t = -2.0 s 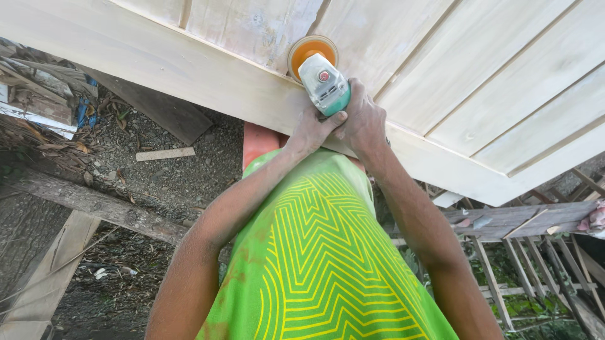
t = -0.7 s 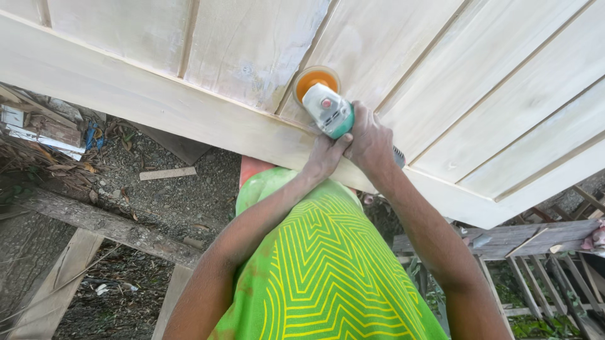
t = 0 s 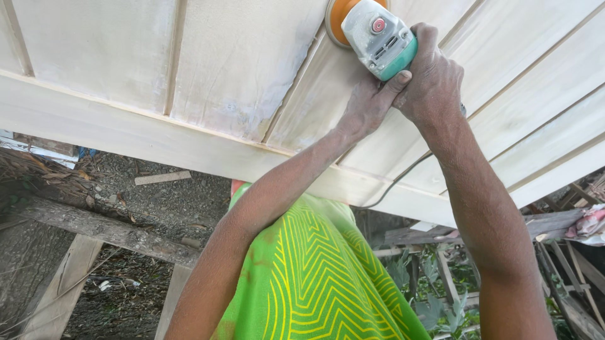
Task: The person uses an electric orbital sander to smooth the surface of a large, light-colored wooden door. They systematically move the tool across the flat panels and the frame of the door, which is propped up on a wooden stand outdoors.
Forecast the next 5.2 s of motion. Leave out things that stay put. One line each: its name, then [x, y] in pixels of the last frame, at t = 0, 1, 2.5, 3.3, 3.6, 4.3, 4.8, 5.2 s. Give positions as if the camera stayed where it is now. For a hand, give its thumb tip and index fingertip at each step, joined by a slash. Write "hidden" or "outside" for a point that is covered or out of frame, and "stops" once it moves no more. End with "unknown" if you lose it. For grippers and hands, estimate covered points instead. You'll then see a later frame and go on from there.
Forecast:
teal and silver electric sander with orange disc: [381, 40] outside outside outside outside outside outside outside
left hand: [407, 74]/[404, 69] outside [529, 0]/[478, 15] outside outside/[474, 17] outside outside outside
right hand: [390, 67]/[416, 33] outside outside outside outside outside outside outside

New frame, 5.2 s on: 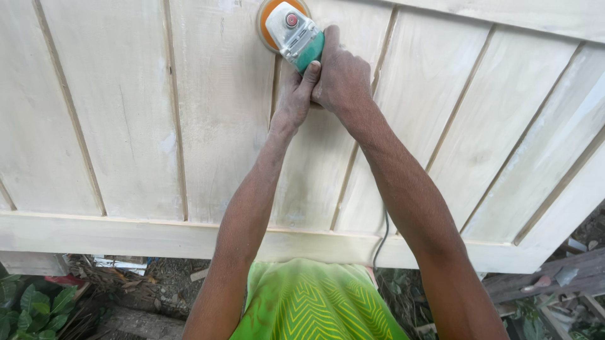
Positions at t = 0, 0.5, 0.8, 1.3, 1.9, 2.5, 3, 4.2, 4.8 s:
teal and silver electric sander with orange disc: [296, 37] [326, 25] [386, 48] [308, 33] [356, 111] [386, 56] [342, 174] [351, 150] [326, 214]
left hand: [316, 58]/[319, 52] [347, 51]/[347, 43] [401, 78]/[389, 92] [323, 58]/[331, 72] [377, 133]/[374, 126] [403, 76]/[396, 95] [367, 189]/[364, 191] [372, 170]/[370, 166] [347, 228]/[347, 227]
right hand: [313, 68]/[329, 40] [340, 56]/[360, 25] [378, 79]/[412, 57] [319, 72]/[338, 48] [369, 140]/[387, 112] [379, 84]/[412, 51] [364, 200]/[368, 164] [373, 173]/[379, 147] [347, 233]/[347, 203]

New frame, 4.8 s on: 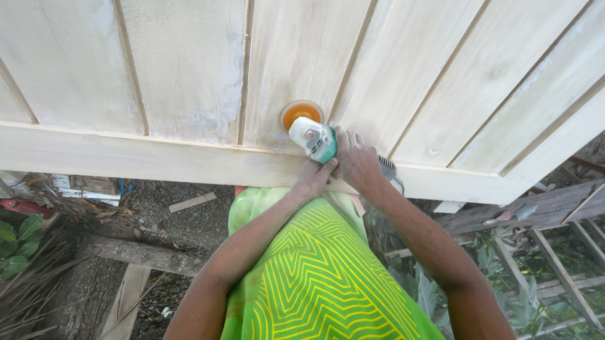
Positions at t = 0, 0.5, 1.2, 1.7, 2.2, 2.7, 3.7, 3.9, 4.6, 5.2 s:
teal and silver electric sander with orange disc: [314, 140] [381, 9] [318, 59] [293, 119] outside outside outside outside outside [283, 107]
left hand: [336, 157]/[336, 157] [402, 39]/[395, 42] [343, 85]/[344, 79] [319, 138]/[324, 136] [369, 11]/[374, 31] outside outside outside/[343, 2] outside [303, 117]/[309, 100]
right hand: [336, 162]/[341, 125] [382, 41]/outside [330, 87]/[350, 49] [317, 143]/[317, 104] [355, 23]/outside outside outside [333, 5]/outside outside [301, 130]/[310, 114]

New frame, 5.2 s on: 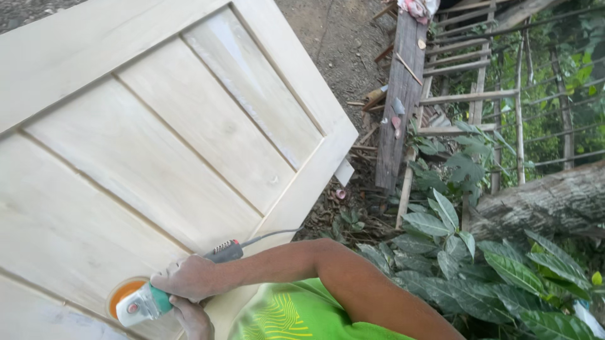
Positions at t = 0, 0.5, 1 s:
teal and silver electric sander with orange disc: [145, 303] [74, 249] [157, 245]
left hand: [161, 290]/[166, 271] [104, 252]/[108, 232] [180, 249]/[181, 239]
right hand: [172, 296]/[163, 283] [107, 252]/[101, 236] [187, 250]/[179, 233]

